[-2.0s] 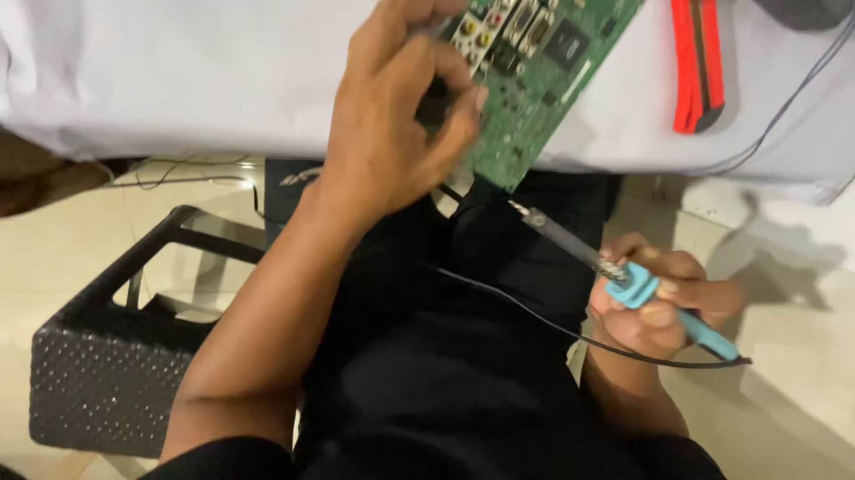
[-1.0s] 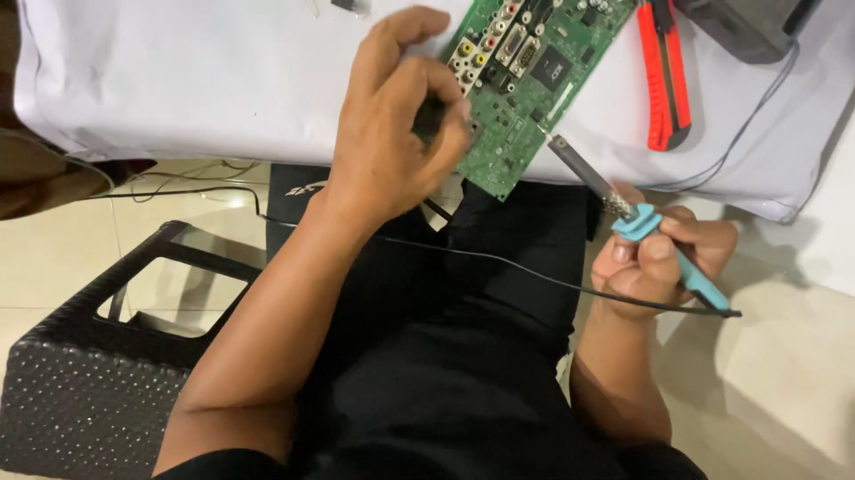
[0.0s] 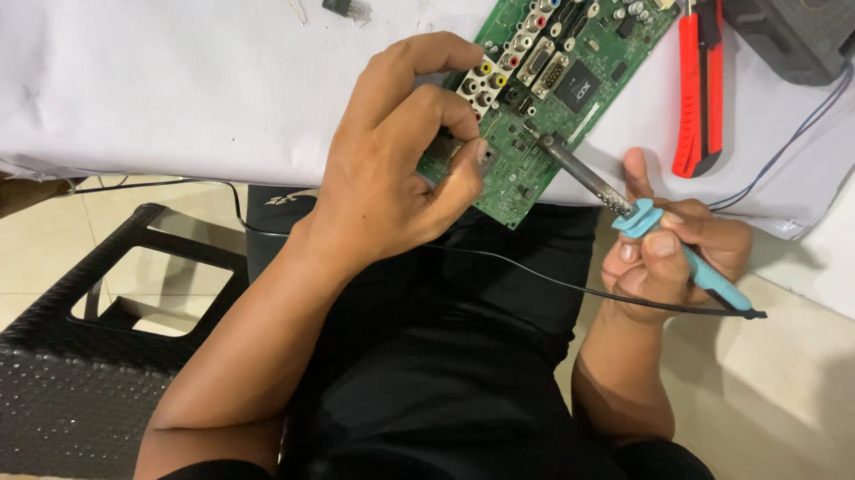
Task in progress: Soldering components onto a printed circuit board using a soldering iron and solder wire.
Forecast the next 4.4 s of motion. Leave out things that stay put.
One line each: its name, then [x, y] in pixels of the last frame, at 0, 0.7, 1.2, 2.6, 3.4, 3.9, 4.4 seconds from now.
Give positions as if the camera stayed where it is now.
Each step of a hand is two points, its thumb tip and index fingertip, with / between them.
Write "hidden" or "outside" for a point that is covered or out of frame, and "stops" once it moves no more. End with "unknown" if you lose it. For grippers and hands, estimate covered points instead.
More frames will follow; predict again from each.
light blue soldering iron: [635, 216] [635, 216] [635, 215] [636, 214] [635, 216] [634, 215] [662, 288]
left hand: [467, 140]/[463, 140] [468, 140]/[465, 136] [469, 139]/[466, 138] [470, 139]/[467, 138] [471, 139]/[467, 138] [472, 137]/[464, 140] [463, 107]/[455, 104]
right hand: [667, 228]/[670, 233] [668, 228]/[661, 238] [668, 227]/[669, 240] [669, 227]/[678, 240] [667, 228]/[674, 240] [666, 226]/[671, 246] [689, 302]/[704, 311]

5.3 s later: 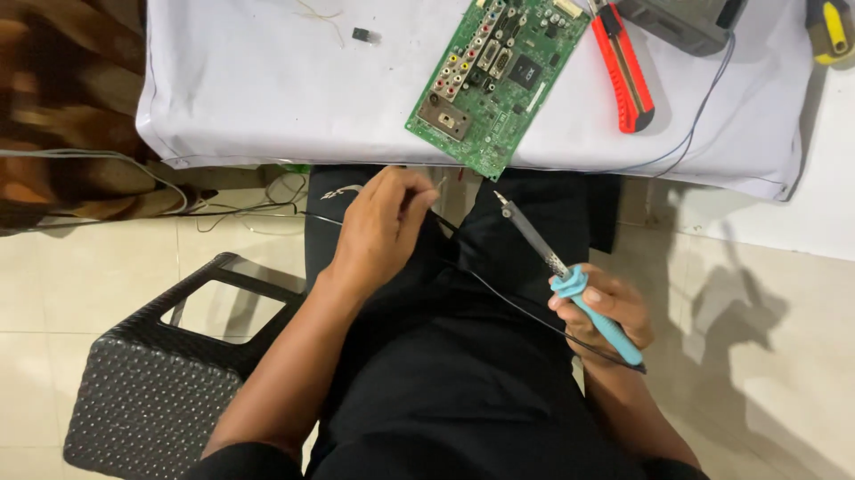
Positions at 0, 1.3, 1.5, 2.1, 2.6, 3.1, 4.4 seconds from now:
light blue soldering iron: [565, 276] [545, 297] [549, 295] [565, 293] [574, 268] [570, 267] [579, 271]
left hand: [438, 193]/[430, 189] [399, 233]/[431, 184] [399, 238]/[445, 206] [469, 225]/[428, 225] [464, 235]/[499, 226] [476, 252]/[485, 241] [463, 227]/[504, 223]
right hand: [569, 308]/[568, 290] [552, 328]/[568, 323] [549, 316]/[567, 319] [576, 326]/[592, 312] [609, 274]/[601, 288] [606, 269]/[596, 287] [612, 291]/[612, 282]

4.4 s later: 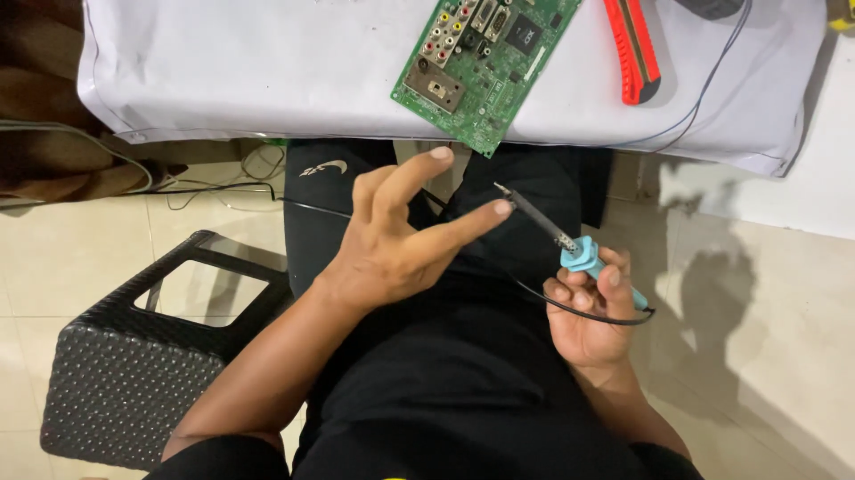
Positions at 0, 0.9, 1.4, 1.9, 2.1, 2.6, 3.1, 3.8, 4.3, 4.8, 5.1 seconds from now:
light blue soldering iron: [574, 251] [569, 255] [562, 262] [587, 251] [584, 242] [579, 241] [572, 243] [572, 239] [569, 241] [578, 246] [602, 228]
left hand: [455, 208]/[501, 204] [405, 182]/[431, 134] [414, 183]/[494, 189] [470, 184]/[440, 174] [483, 207]/[484, 184] [459, 161]/[432, 162] [475, 186]/[514, 199] [444, 175]/[493, 148] [469, 200]/[507, 199] [453, 155]/[415, 171] [393, 105]/[420, 75]
right hand: [608, 271]/[609, 262] [584, 296]/[607, 276] [568, 304]/[594, 290] [620, 282]/[613, 264] [622, 256]/[596, 256] [613, 251]/[611, 275] [603, 251]/[594, 265] [606, 252]/[603, 276] [596, 264]/[603, 248] [632, 275]/[617, 258] [657, 271]/[634, 237]

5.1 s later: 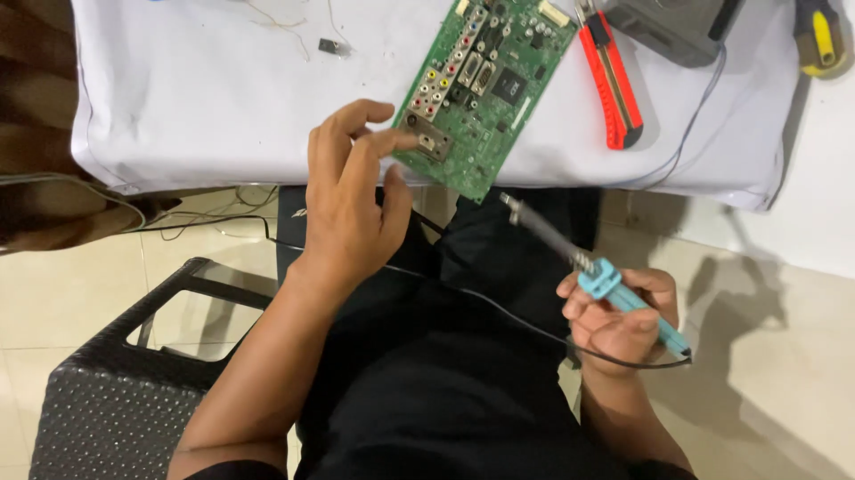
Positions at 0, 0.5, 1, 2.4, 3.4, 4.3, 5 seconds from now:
light blue soldering iron: [593, 273] [596, 189] [584, 187] [532, 227] stops
left hand: [385, 167]/[411, 141] [442, 134]/[431, 83] [428, 141]/[428, 59] [431, 125]/[431, 79] [428, 136]/[432, 78] stops
right hand: [648, 319]/[624, 282] [637, 238]/[630, 202] [602, 213]/[615, 200] [546, 249]/[552, 242] [547, 245]/[559, 241] stops

